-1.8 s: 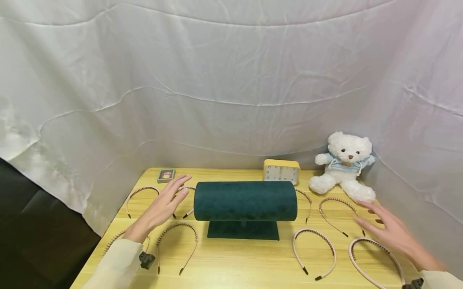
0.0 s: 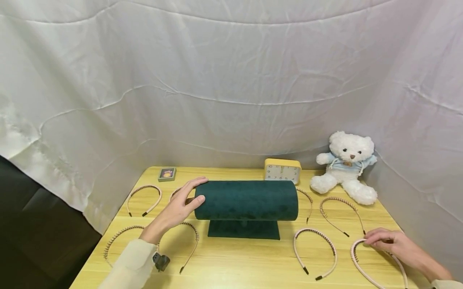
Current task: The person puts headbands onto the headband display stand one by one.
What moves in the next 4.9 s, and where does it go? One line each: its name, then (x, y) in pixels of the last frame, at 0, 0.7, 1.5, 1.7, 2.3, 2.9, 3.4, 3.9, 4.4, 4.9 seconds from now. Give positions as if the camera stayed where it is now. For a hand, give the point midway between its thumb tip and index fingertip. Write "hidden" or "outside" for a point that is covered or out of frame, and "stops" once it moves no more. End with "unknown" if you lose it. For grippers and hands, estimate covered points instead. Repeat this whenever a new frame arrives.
pink toothed headband: (365, 240) (361, 233) (362, 231) (363, 231) (368, 229) (374, 230) (377, 232) (379, 229) (379, 219) (368, 209)
right hand: (370, 243) (368, 237) (370, 234) (370, 234) (373, 234) (373, 231) (373, 231) (374, 227) (375, 216) (365, 206)

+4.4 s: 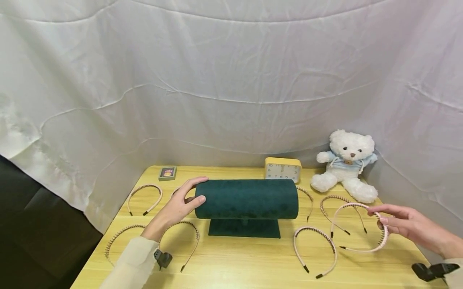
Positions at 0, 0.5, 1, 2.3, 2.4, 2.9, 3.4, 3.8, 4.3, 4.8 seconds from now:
pink toothed headband: (379, 218) (368, 207) (350, 202) (306, 194) (303, 194) (300, 193) (296, 193) (296, 194) (287, 194) (284, 194)
right hand: (376, 215) (365, 204) (347, 202) (306, 193) (304, 193) (300, 191) (298, 187) (297, 188) (287, 187) (284, 187)

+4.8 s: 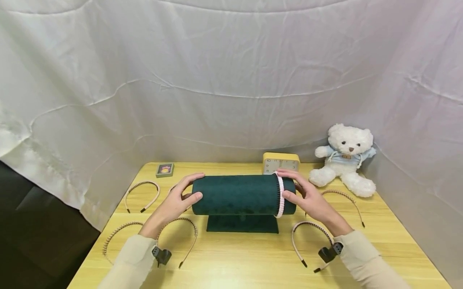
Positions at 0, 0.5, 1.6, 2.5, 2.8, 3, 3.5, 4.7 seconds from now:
pink toothed headband: (281, 190) (281, 190) (272, 191) (263, 191) (261, 191) (261, 192) (257, 191) (252, 192)
right hand: (282, 184) (281, 185) (270, 186) (262, 186) (260, 186) (261, 186) (258, 186) (258, 183)

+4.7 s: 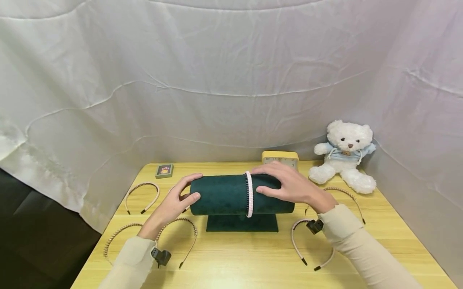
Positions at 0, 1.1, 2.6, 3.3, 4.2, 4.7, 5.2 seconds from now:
pink toothed headband: (308, 220) (308, 220) (310, 220) (317, 220) (325, 220) (327, 218) (328, 214)
right hand: (256, 182) (308, 189) (309, 224) (316, 222) (323, 220) (325, 217) (325, 211)

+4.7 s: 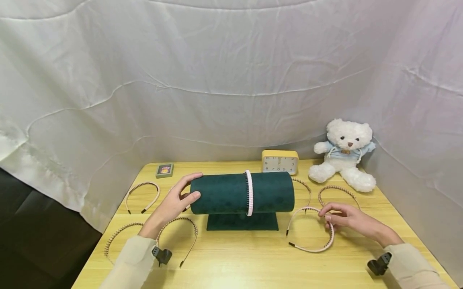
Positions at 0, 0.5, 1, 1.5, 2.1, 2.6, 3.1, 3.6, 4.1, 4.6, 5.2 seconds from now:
pink toothed headband: (327, 217) (328, 212) (326, 202) (319, 188) (305, 186) (299, 188) (294, 188) (293, 188) (289, 188) (281, 189) (274, 190)
right hand: (325, 216) (325, 210) (324, 197) (318, 184) (305, 179) (297, 180) (293, 179) (293, 180) (290, 183) (281, 183) (275, 184)

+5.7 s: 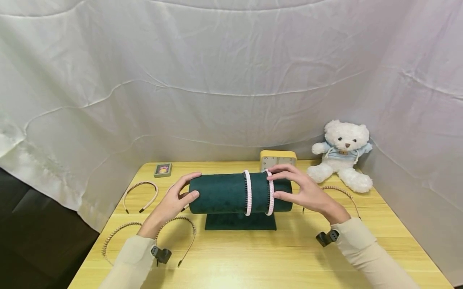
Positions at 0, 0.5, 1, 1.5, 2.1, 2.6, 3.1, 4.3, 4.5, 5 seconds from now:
pink toothed headband: (271, 189) (265, 190) (260, 190) (258, 190) stops
right hand: (272, 188) (265, 186) (260, 185) (257, 185) (259, 182) (279, 178) (318, 173) (345, 197) (346, 200) (350, 205)

